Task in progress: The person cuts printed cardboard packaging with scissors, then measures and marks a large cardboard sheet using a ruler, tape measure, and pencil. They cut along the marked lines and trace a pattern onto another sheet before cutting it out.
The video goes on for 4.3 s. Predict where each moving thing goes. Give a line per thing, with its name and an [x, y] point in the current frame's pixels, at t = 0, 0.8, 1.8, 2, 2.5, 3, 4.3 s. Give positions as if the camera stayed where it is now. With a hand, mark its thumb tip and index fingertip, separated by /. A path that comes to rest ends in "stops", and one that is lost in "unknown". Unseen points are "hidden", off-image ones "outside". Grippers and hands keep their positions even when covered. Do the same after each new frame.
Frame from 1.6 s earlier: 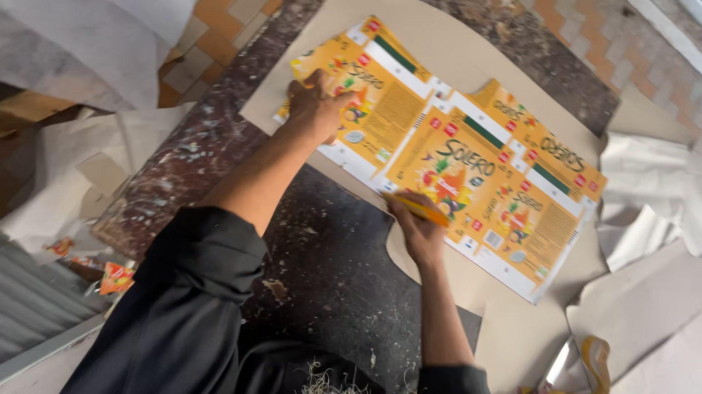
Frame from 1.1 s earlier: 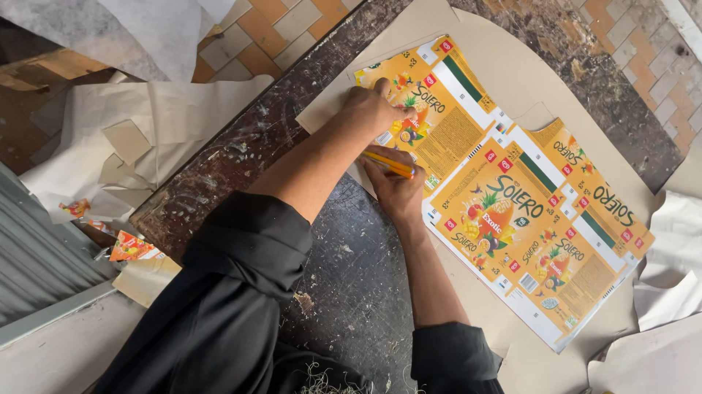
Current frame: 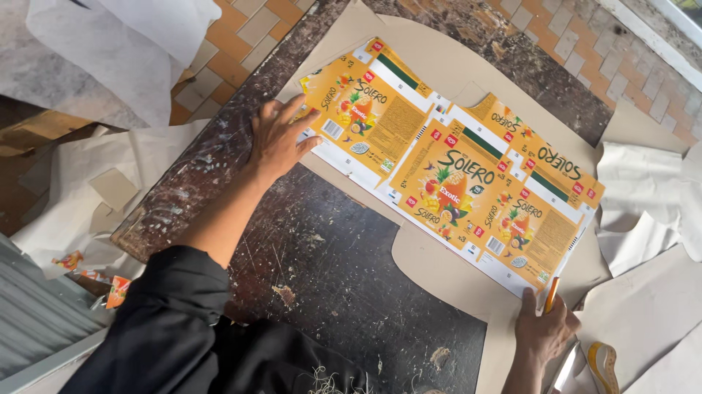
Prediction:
yellow Solero cardboard template: [455, 175] [452, 184] [451, 180] [451, 179] [447, 179] [450, 176] [426, 158]
bunch of yellow pencils: [551, 295] [553, 309] [548, 306] [548, 304] [547, 303] [547, 302] [337, 142]
left hand: [317, 145]/[315, 115] [303, 136]/[313, 120] [304, 134]/[314, 118] [302, 134]/[312, 118] [303, 133]/[313, 117] [304, 132]/[313, 117] [291, 135]/[308, 112]
right hand: [529, 295]/[555, 301] [522, 301]/[545, 307] [524, 298]/[549, 306] [523, 297]/[549, 304] [522, 298]/[550, 305] [522, 297]/[547, 303] [317, 147]/[319, 137]

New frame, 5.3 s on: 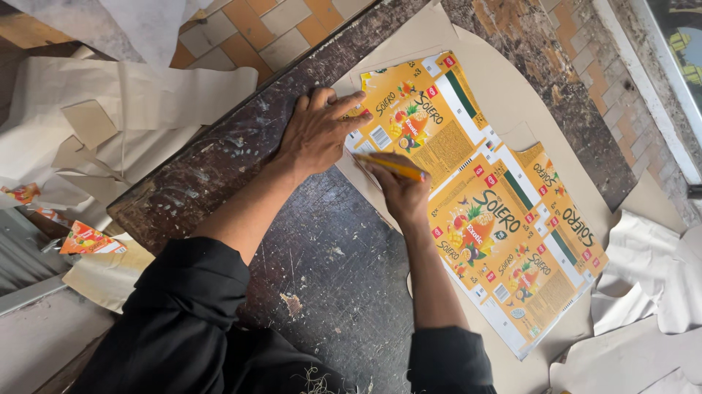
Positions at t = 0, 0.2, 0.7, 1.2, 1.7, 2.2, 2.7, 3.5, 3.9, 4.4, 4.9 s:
yellow Solero cardboard template: [480, 208] [479, 208] [461, 221] [383, 268] [346, 312] [526, 336] outside stops
bunch of yellow pencils: [393, 166] [388, 166] [562, 366] [523, 330] [529, 354] outside outside [506, 243] [513, 233] [516, 239] [570, 391]
left hand: [338, 133]/[367, 117] [335, 134]/[364, 117] [304, 183]/[328, 166] [220, 335]/[192, 310] [182, 365]/[167, 349] [261, 364]/[259, 339] [343, 296]/[347, 284] [396, 267]/[400, 232] [391, 268]/[395, 231] [392, 267]/[396, 232] [385, 258]/[393, 234]
right hand: [374, 166]/[376, 155] [369, 167]/[371, 156] [542, 360]/[527, 355] [498, 333]/[525, 330] [505, 364]/[502, 363] outside outside [504, 243]/[507, 234] [512, 230]/[511, 225] [514, 230]/[515, 224] outside

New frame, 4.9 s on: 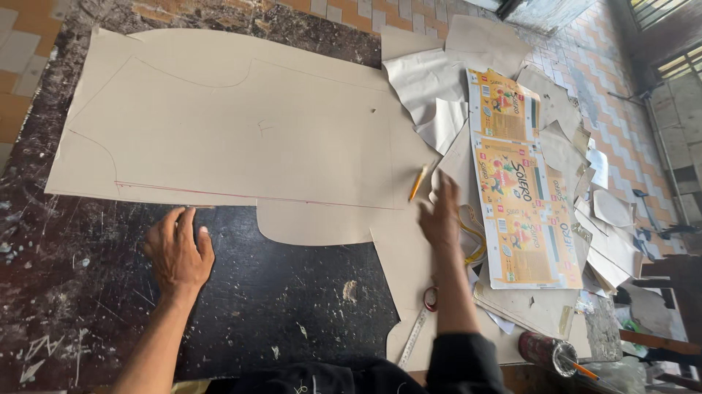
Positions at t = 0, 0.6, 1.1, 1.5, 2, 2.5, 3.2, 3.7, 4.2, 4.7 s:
red-handled scissors: [431, 293] [436, 268] [436, 269] [438, 290] [370, 311] [365, 302] [374, 275] [380, 258] [385, 254] [387, 245]
large beige cardboard sheet: [258, 137] [261, 145] [253, 159] [249, 157] [265, 151] [290, 151] [294, 149] stops
left hand: [205, 229]/[190, 206] [255, 210]/[250, 213] [257, 236]/[259, 238] [287, 245]/[291, 246] [287, 241]/[287, 240] [290, 241]/[291, 240] [290, 241]/[287, 237] stops
right hand: [421, 205]/[440, 172] [424, 288]/[442, 280] [419, 295]/[438, 288] [448, 319]/[425, 305] [378, 325]/[357, 343] [370, 314]/[343, 330] [370, 278]/[354, 296] [375, 264]/[363, 282] [382, 263]/[373, 285] [383, 256]/[381, 277]

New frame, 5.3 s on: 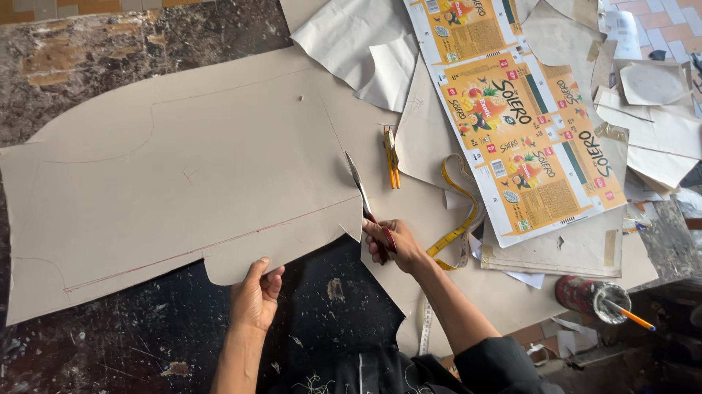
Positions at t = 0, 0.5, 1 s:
red-handled scissors: [367, 212] [369, 214] [362, 196]
right hand: [366, 226]/[372, 244] [363, 223]/[371, 240] [359, 209]/[365, 226]

